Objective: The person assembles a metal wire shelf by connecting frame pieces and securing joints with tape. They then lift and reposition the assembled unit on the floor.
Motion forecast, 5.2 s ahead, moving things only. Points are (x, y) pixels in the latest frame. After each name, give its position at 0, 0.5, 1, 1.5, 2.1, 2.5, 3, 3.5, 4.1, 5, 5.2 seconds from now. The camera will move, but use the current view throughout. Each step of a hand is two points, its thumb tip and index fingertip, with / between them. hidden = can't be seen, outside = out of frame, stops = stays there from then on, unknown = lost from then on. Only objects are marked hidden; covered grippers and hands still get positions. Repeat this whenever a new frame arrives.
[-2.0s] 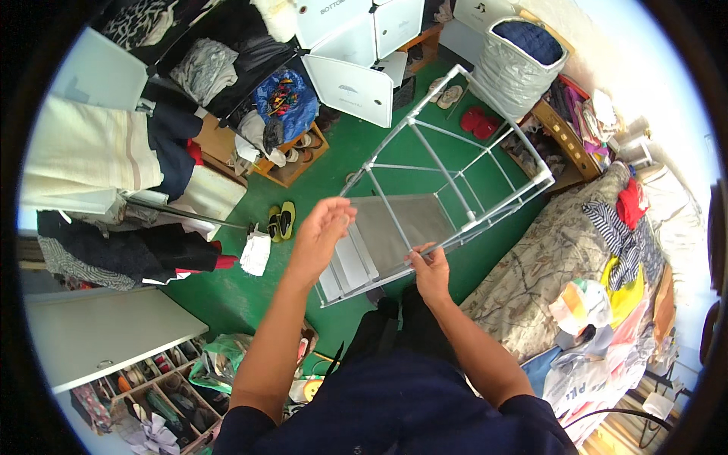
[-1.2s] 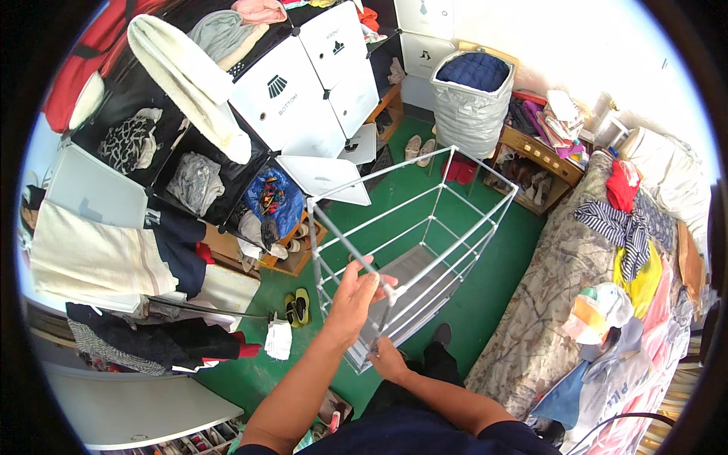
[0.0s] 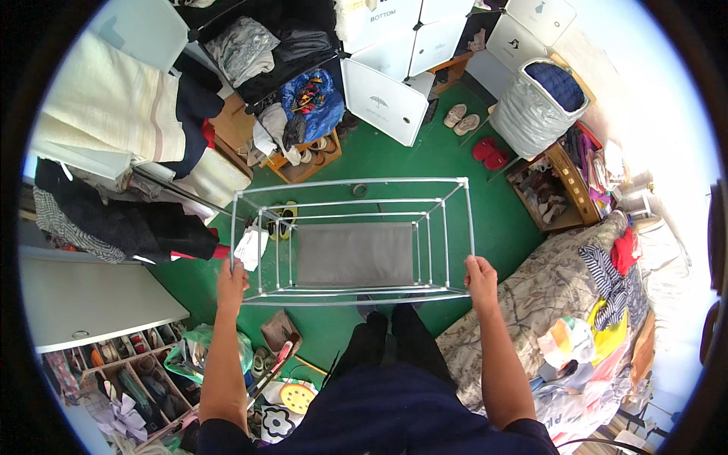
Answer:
metal wire shelf frame with gray fabric base: (354, 243) (350, 245) (341, 248) (335, 249) (325, 249) (322, 250) (333, 249) (363, 243) (419, 245) (398, 228) (388, 229)
left hand: (238, 264)/(240, 264) (243, 267)/(243, 269) (243, 264)/(238, 265) (245, 264)/(238, 266) (250, 264)/(240, 266) (250, 263)/(241, 265) (247, 265)/(236, 264) (239, 264)/(223, 259) (478, 253)/(475, 224) (472, 263)/(469, 246) (473, 266)/(470, 251)
right hand: (470, 256)/(463, 264) (472, 253)/(463, 264) (471, 250)/(467, 261) (472, 251)/(467, 261) (397, 214)/(395, 192) (358, 227)/(350, 203) (466, 237)/(474, 222) (506, 319)/(509, 318) (525, 323)/(524, 322) (537, 283)/(536, 283) (542, 256)/(541, 256)

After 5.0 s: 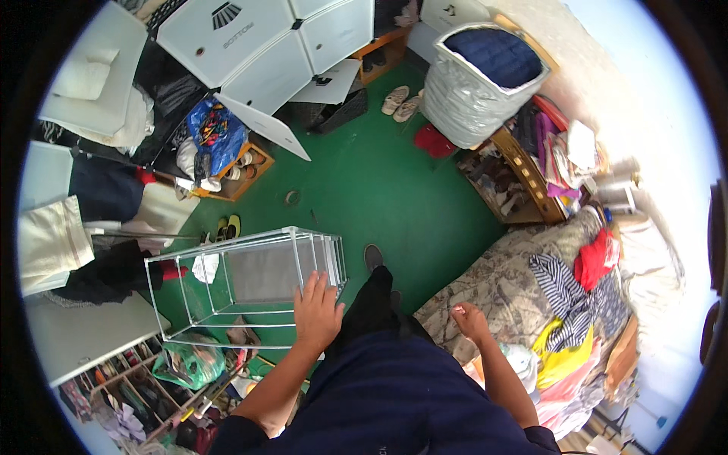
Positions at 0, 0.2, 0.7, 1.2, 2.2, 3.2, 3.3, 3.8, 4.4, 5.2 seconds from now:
left hand: (339, 307)/(333, 290) (340, 310)/(335, 295) (338, 311)/(336, 297) (305, 247)/(280, 230) (307, 247)/(286, 232) (311, 242)/(289, 228) (311, 242)/(289, 228) (310, 243)/(288, 228) (306, 246)/(287, 233) (307, 237)/(287, 227)
right hand: (453, 311)/(456, 309) (460, 280)/(462, 278) (437, 224)/(440, 221) (443, 166)/(445, 164) (440, 169)/(442, 168) (440, 165)/(444, 165) (440, 164)/(445, 165) (442, 168)/(446, 170) (439, 174)/(443, 175) (443, 165)/(446, 167)

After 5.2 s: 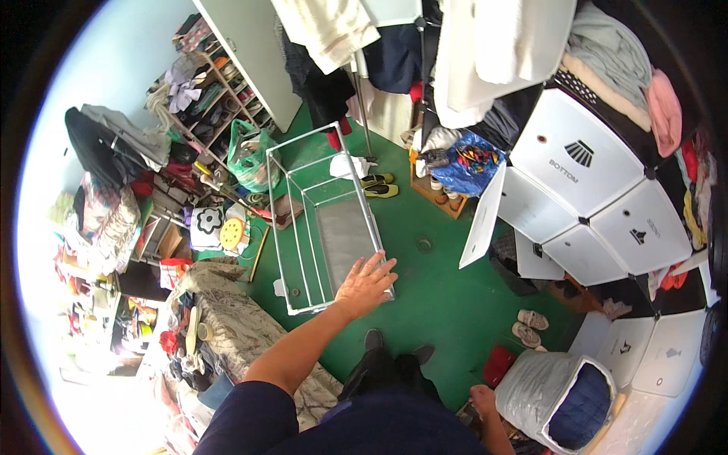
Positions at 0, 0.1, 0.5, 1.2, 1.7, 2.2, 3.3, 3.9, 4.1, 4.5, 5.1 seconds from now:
yellowish roll of clear tape: (205, 331) (205, 331) (205, 331) (205, 331) (205, 331) (205, 331) (205, 331) (210, 332) (205, 332) (247, 343) (211, 374)
left hand: (386, 296)/(392, 276) (388, 295)/(394, 275) (394, 297)/(401, 274) (370, 323)/(368, 306) (305, 374)/(302, 368) (298, 381)/(298, 380) (261, 363)/(262, 362) (225, 344)/(220, 338) (221, 342)/(217, 336) (257, 353)/(250, 348) (239, 380)/(241, 373)
right hand: (471, 388)/(470, 390) (473, 385)/(472, 388) (474, 383)/(472, 385) (447, 385)/(448, 388) (420, 377)/(424, 377) (407, 369)/(410, 369) (405, 374)/(409, 376) (426, 393)/(431, 394) (423, 395)/(429, 395) (342, 372)/(347, 363) (252, 378)/(250, 366)

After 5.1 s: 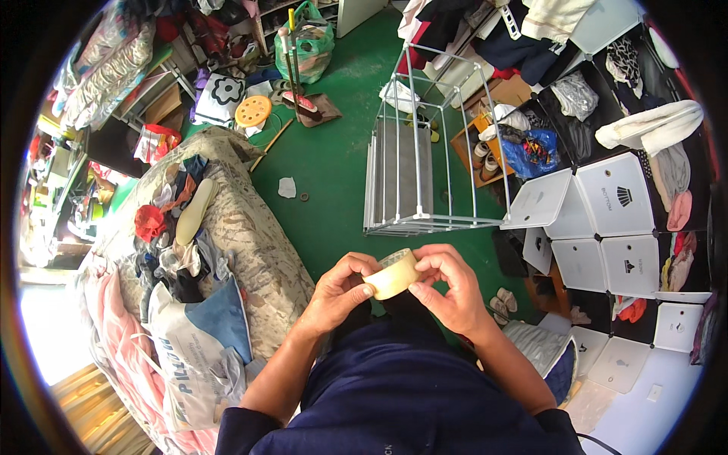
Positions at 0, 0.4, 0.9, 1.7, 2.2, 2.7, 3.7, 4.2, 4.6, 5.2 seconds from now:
yellowish roll of clear tape: (392, 274) (403, 285) (425, 290) (428, 294) (440, 294) (441, 291) (441, 285) (444, 285) (444, 281) (452, 302)
left hand: (372, 288)/(372, 278) (384, 293)/(384, 289) (388, 293)/(392, 288) (406, 282)/(412, 259) (396, 265)/(422, 258) (409, 277)/(419, 260) (417, 276)/(421, 260) (403, 266)/(422, 255) (416, 279)/(417, 249) (421, 312)/(430, 270)
right hand: (413, 285)/(419, 267) (417, 292)/(422, 275) (431, 291)/(432, 261) (433, 297)/(428, 286) (439, 300)/(431, 290) (434, 303)/(431, 293) (437, 299)/(433, 294) (436, 296)/(431, 294) (435, 292)/(429, 296) (434, 310)/(443, 303)

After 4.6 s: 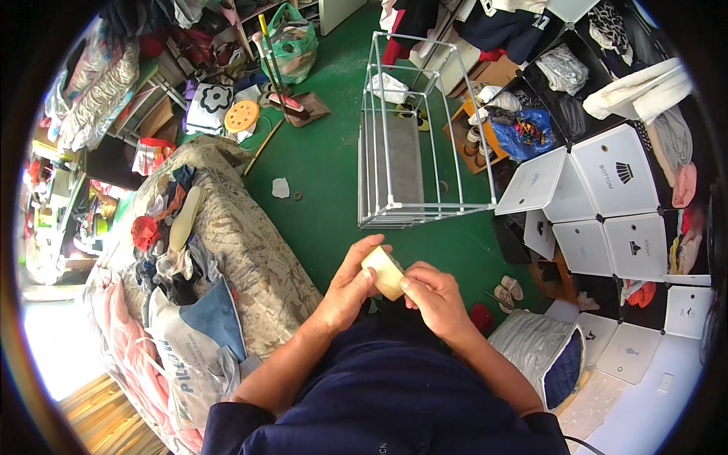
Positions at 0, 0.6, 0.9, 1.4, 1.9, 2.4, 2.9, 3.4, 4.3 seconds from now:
yellowish roll of clear tape: (384, 273) (386, 295) (384, 301) (385, 301) (387, 272) (377, 251) (363, 245) (372, 252) (444, 269)
left hand: (374, 270)/(381, 240) (387, 306)/(397, 261) (386, 308)/(398, 270) (394, 308)/(404, 273) (397, 280)/(391, 245) (395, 259)/(370, 228) (389, 256)/(357, 227) (400, 260)/(360, 236) (470, 270)/(430, 250)
right hand: (402, 284)/(397, 288) (401, 303)/(410, 296) (401, 312)/(411, 303) (405, 314)/(414, 306) (407, 282)/(409, 275) (400, 269)/(400, 257) (391, 261)/(388, 250) (404, 259)/(399, 251) (462, 277)/(465, 265)

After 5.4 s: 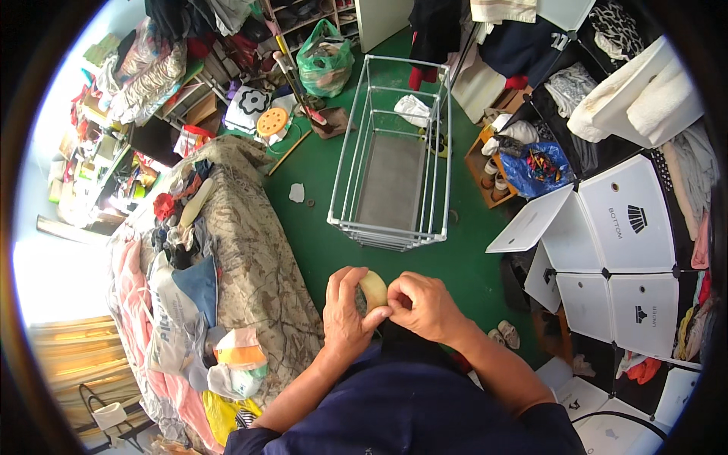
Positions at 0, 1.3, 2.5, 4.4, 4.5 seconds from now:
yellowish roll of clear tape: (370, 292) (376, 293) (389, 292) (384, 240) (382, 236)
left hand: (397, 309)/(362, 269) (383, 312)/(376, 271) (394, 315)/(388, 272) (322, 228)/(327, 230) (322, 225)/(327, 227)
right hand: (384, 307)/(398, 299) (395, 304)/(402, 299) (399, 306)/(408, 300) (382, 255)/(378, 230) (380, 252)/(376, 226)

